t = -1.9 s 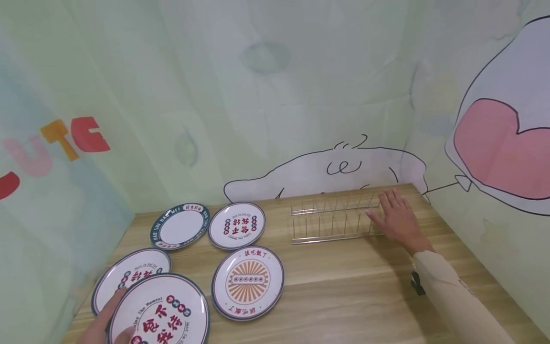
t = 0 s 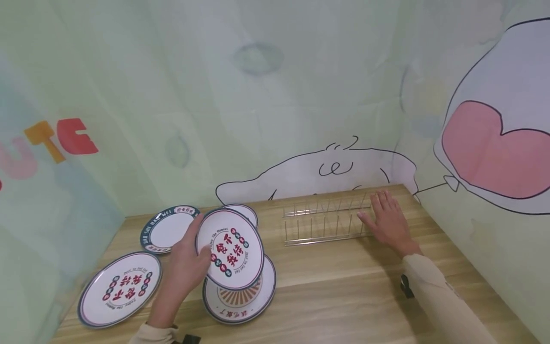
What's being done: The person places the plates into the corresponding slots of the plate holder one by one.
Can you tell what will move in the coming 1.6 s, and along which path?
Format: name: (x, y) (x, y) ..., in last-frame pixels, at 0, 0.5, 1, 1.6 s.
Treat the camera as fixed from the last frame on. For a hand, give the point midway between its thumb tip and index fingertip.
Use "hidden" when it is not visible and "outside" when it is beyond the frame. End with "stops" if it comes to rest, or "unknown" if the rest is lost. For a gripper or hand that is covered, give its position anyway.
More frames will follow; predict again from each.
white plate with red Chinese characters: (229, 248) (241, 238) (253, 228) hidden
left hand: (195, 228) (207, 218) (220, 207) unknown

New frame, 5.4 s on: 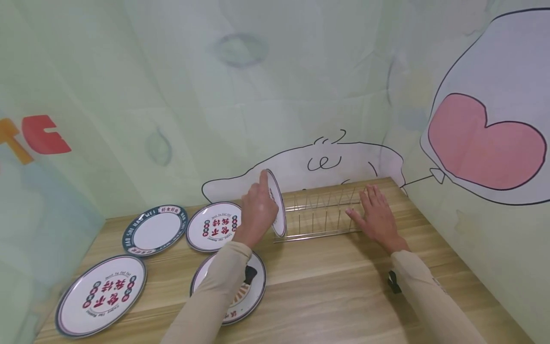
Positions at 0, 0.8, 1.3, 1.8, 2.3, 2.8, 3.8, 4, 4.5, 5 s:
left hand: (257, 184) (260, 188) (263, 190) (263, 192) (262, 193) (260, 194) (261, 191) (255, 196) (235, 218) (195, 239)

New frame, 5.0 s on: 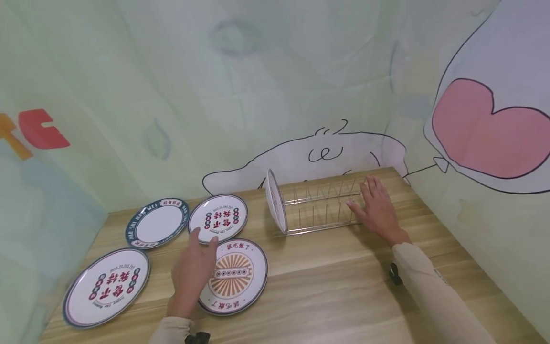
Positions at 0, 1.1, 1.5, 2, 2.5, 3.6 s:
left hand: (197, 232) (130, 263) (108, 276) (89, 290) (83, 297) (74, 303)

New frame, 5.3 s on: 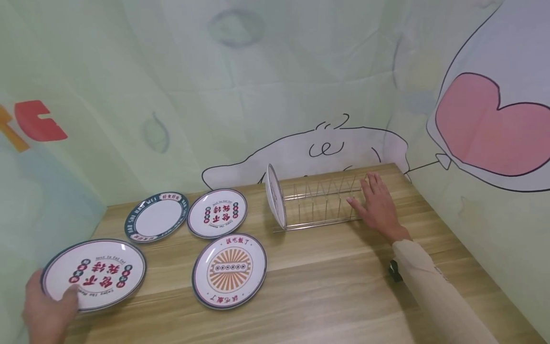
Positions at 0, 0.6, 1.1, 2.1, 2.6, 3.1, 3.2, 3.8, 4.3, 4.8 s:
white plate with red Chinese characters: hidden (97, 264) (106, 250) (141, 224) (162, 210) (183, 196) (183, 196) (183, 195) (194, 190) (207, 181)

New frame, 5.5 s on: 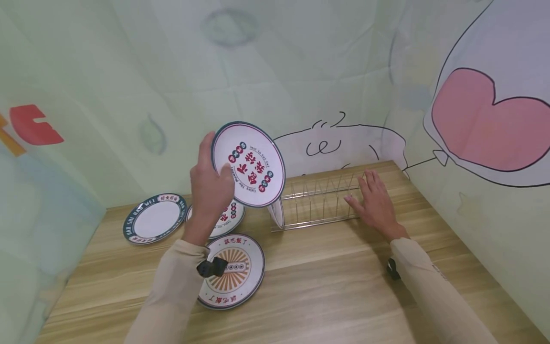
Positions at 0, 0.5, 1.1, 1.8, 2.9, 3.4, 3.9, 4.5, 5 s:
white plate with red Chinese characters: (248, 164) (262, 168) (269, 170) (278, 174) (286, 183) (286, 190) (287, 198) (289, 204) (290, 206)
left hand: (211, 148) (231, 149) (244, 149) (259, 153) (271, 162) (272, 162) (275, 165) (277, 169) (277, 169)

